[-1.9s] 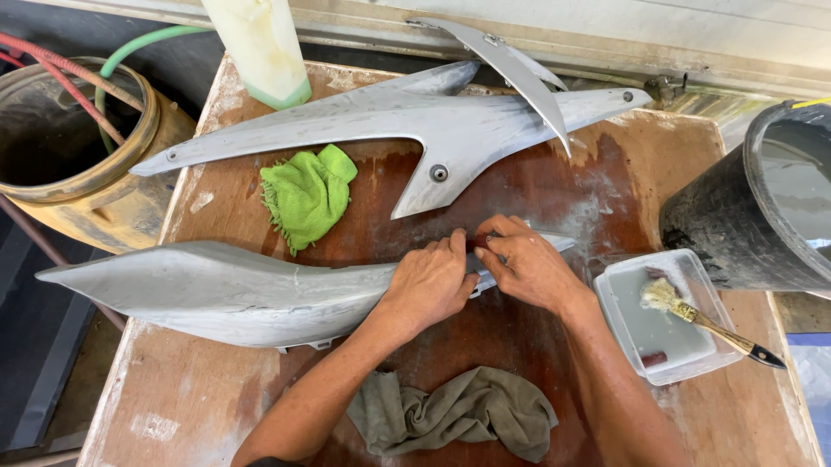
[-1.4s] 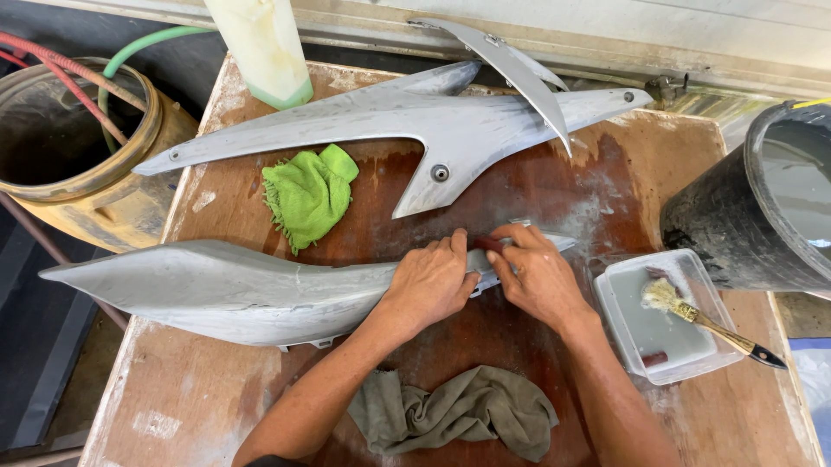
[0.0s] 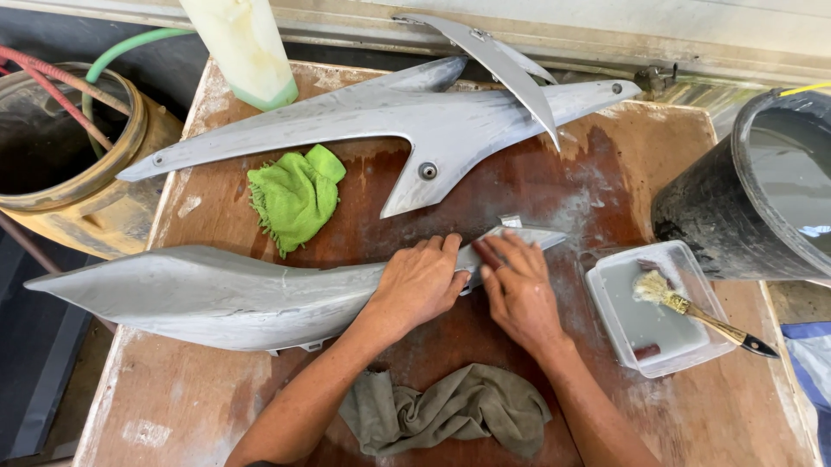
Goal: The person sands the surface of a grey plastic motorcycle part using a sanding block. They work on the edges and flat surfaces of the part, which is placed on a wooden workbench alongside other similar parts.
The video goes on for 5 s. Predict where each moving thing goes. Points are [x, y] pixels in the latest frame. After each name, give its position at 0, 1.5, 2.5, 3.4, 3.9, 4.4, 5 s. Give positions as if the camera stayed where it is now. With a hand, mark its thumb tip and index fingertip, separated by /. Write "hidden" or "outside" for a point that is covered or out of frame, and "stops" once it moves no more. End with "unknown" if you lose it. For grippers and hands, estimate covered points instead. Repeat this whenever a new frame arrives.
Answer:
small dark red sanding block: [487, 254] [505, 258] [517, 243] [517, 239] [536, 242] [505, 237] [501, 240]
left hand: [455, 276]/[450, 241] [458, 277]/[466, 245] stops
right hand: [485, 269]/[478, 258] [498, 271]/[496, 268] [509, 255]/[510, 259] [511, 251]/[511, 258] [527, 251]/[529, 249] [499, 249]/[500, 256] [496, 252]/[494, 251]

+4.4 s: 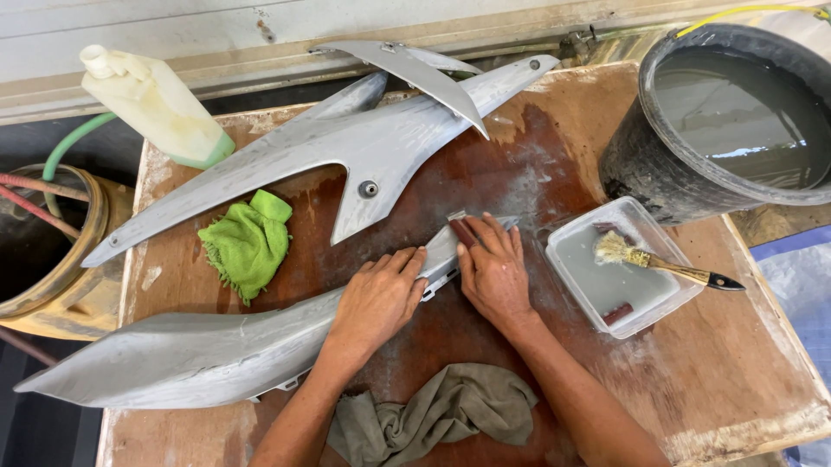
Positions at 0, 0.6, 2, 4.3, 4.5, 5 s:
small dark red sanding block: [464, 233] [461, 237] [456, 262] [480, 236] [494, 233] [469, 253]
left hand: [421, 283]/[424, 252] [420, 283]/[426, 249] [421, 282]/[424, 250] [420, 287]/[408, 253] stops
right hand: [460, 246]/[464, 252] [458, 249]/[458, 249] [455, 271]/[453, 266] [476, 246]/[476, 241] [485, 245]/[487, 243] [463, 267]/[463, 259]

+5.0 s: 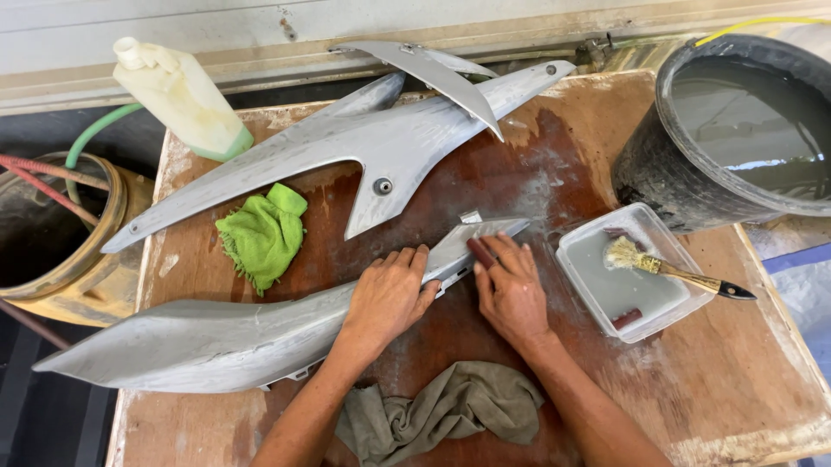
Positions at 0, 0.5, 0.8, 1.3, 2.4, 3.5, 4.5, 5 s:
long grey plastic motorcycle fairing with tabs: [271, 335] [271, 333] [279, 336] [281, 339] [273, 313] stops
small dark red sanding block: [482, 253] [501, 235] [470, 258] [502, 236] [508, 249] [492, 256] [467, 265] [455, 266]
left hand: [429, 285]/[421, 248] [431, 281]/[421, 244] [435, 281]/[424, 245] [431, 310]/[433, 247] [423, 287]/[420, 244] stops
right hand: [476, 266]/[476, 259] [496, 247]/[498, 248] [468, 273]/[467, 260] [498, 248]/[498, 254] [500, 258]/[504, 264] [483, 270]/[483, 265] [463, 280]/[459, 257] [453, 282]/[447, 256]

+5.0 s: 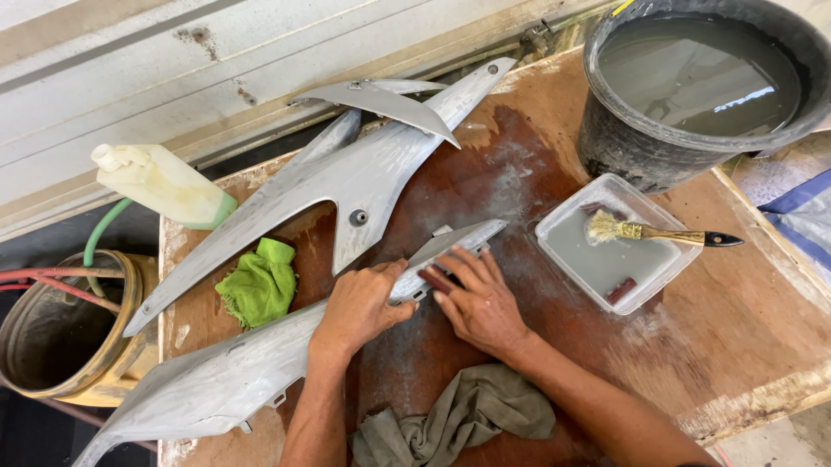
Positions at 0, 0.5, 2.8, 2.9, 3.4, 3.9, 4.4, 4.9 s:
small dark red sanding block: [436, 280] [453, 266] [490, 253] [493, 251] [469, 266] [466, 262] [466, 257] [496, 233]
right hand: [438, 296]/[427, 272] [451, 280]/[443, 258] [485, 266]/[489, 266] [487, 263]/[488, 262] [469, 275]/[466, 267] [465, 274]/[459, 261] [467, 269]/[462, 255] [489, 245]/[494, 252]

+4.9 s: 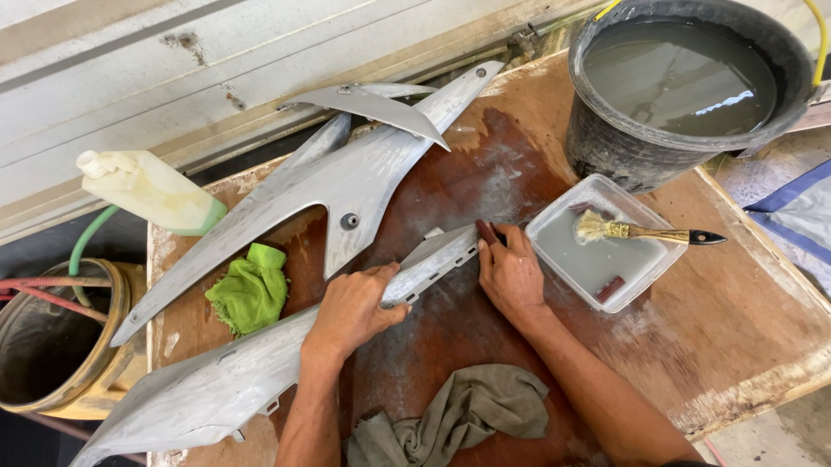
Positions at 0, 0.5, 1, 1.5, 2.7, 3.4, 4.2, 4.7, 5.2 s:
small dark red sanding block: [487, 233] [483, 238] [494, 220] [492, 227] [457, 252] [434, 271] [439, 278] [447, 265] [442, 275]
right hand: [480, 245]/[485, 252] [477, 249]/[486, 263] [480, 229]/[492, 244] [481, 239]/[491, 251] [455, 266]/[455, 266] [439, 284]/[430, 270] [440, 287]/[436, 279] [445, 274]/[443, 266] [441, 283]/[437, 276]

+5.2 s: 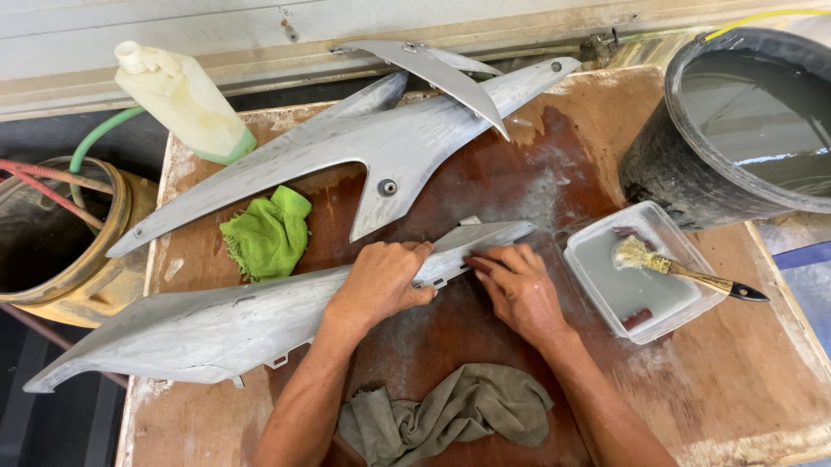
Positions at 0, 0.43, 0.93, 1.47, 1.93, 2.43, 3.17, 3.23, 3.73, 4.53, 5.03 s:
small dark red sanding block: [479, 265] [487, 259] [511, 249] [522, 245] [533, 241] [530, 239] [535, 234] [534, 233] [503, 256] [462, 279] [470, 274]
right hand: [476, 272]/[473, 264] [485, 266]/[486, 267] [507, 257]/[507, 256] [512, 253]/[514, 259] [524, 249]/[527, 252] [532, 248]/[522, 233] [532, 248]/[529, 234] [531, 248]/[529, 238] [496, 266]/[494, 263] [460, 289]/[459, 280] [462, 287]/[458, 280]

